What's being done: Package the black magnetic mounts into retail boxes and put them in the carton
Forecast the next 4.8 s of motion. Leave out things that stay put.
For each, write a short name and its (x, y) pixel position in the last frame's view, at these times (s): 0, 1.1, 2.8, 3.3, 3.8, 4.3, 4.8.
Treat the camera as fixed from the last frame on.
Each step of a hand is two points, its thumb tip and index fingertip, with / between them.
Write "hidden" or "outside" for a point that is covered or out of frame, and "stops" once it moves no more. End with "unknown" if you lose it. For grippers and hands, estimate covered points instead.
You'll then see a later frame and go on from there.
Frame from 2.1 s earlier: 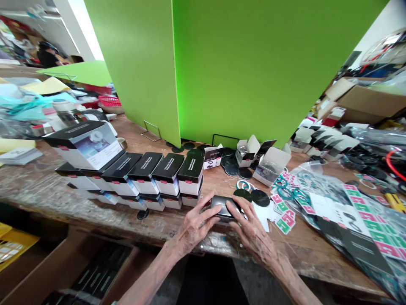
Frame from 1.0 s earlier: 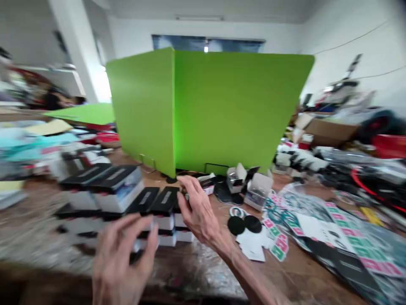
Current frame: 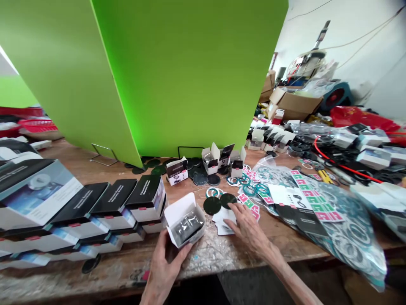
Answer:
black and white retail box: hidden (184, 221) (196, 218) (196, 218) (200, 217) (199, 222) (199, 223)
black round disc: (212, 206) (212, 206) (193, 224) hidden hidden hidden hidden
right hand: (229, 217)/(228, 204) (228, 199)/(221, 198) (206, 218)/(196, 218) (199, 219)/(190, 216) (209, 216)/(208, 199) (208, 232)/(201, 215) (211, 232)/(200, 217)

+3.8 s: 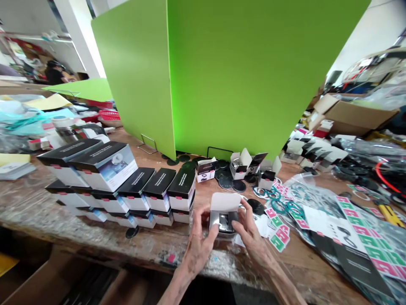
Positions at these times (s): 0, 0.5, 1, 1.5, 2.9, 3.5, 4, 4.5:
black and white retail box: (225, 218) (224, 222) (223, 223) (225, 230) (128, 165) stops
black and white retail box: (206, 169) (206, 169) (206, 169) (206, 169) (230, 219) (208, 219) stops
white instruction leaflet: (261, 225) (261, 225) (261, 225) (261, 225) (261, 225) (252, 227) (253, 228) (257, 227)
left hand: (214, 223)/(212, 207) (218, 233)/(218, 214) (215, 232)/(221, 220) (215, 244)/(220, 222) (225, 242)/(213, 201) (216, 232)/(203, 215) (216, 231)/(204, 215) (217, 231)/(204, 212)
right hand: (236, 220)/(236, 203) (233, 235)/(228, 216) (235, 236)/(226, 218) (236, 241)/(228, 222) (251, 202)/(243, 205) (251, 241)/(252, 229) (252, 241)/(255, 229) (260, 243)/(261, 231)

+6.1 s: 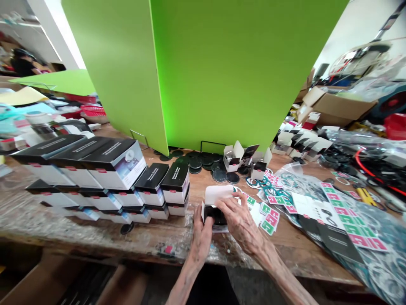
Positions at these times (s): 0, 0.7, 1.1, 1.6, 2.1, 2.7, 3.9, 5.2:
black and white retail box: (217, 212) (218, 212) (220, 215) (218, 215) (218, 217) (223, 221) (141, 162) (141, 162)
black and white retail box: (260, 166) (260, 166) (260, 166) (260, 166) (260, 166) (260, 166) (264, 162) (205, 218)
left hand: (210, 215)/(209, 202) (212, 222)/(204, 205) (213, 224)/(213, 207) (211, 225)/(214, 210) (208, 223)/(216, 212) (217, 235)/(219, 219) (208, 238)/(210, 233) (211, 232)/(198, 218)
right hand: (224, 210)/(213, 208) (235, 212)/(233, 196) (228, 227)/(225, 211) (227, 228)/(223, 213) (232, 225)/(222, 213) (237, 230)/(241, 207) (270, 156)/(272, 164) (247, 183)/(243, 183)

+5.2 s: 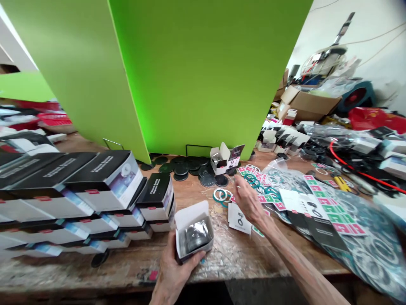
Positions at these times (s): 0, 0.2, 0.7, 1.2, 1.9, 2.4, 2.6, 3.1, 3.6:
black and white retail box: (193, 233) (194, 234) (193, 238) (203, 227) (203, 223) (203, 221) (206, 222) (203, 233) (204, 235)
black round disc: (207, 180) (203, 178) (207, 177) (202, 238) hidden hidden hidden hidden hidden
left hand: (200, 248)/(186, 233) (200, 250)/(186, 234) (202, 261)/(189, 230) (197, 234)/(192, 214) (195, 231)/(193, 215) unknown
right hand: (236, 187)/(232, 187) (210, 180)/(204, 178) (215, 179)/(210, 178) (224, 229)/(208, 227) (207, 232)/(200, 223) (217, 226)/(216, 202) (217, 230)/(218, 204) (216, 243)/(207, 225) (220, 244)/(206, 228)

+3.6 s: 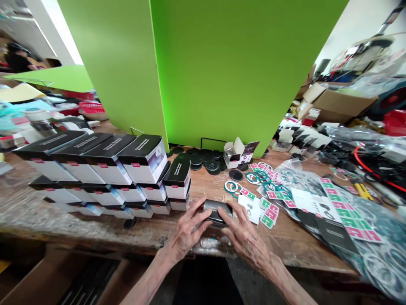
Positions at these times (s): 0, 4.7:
black and white retail box: (216, 213) (179, 196)

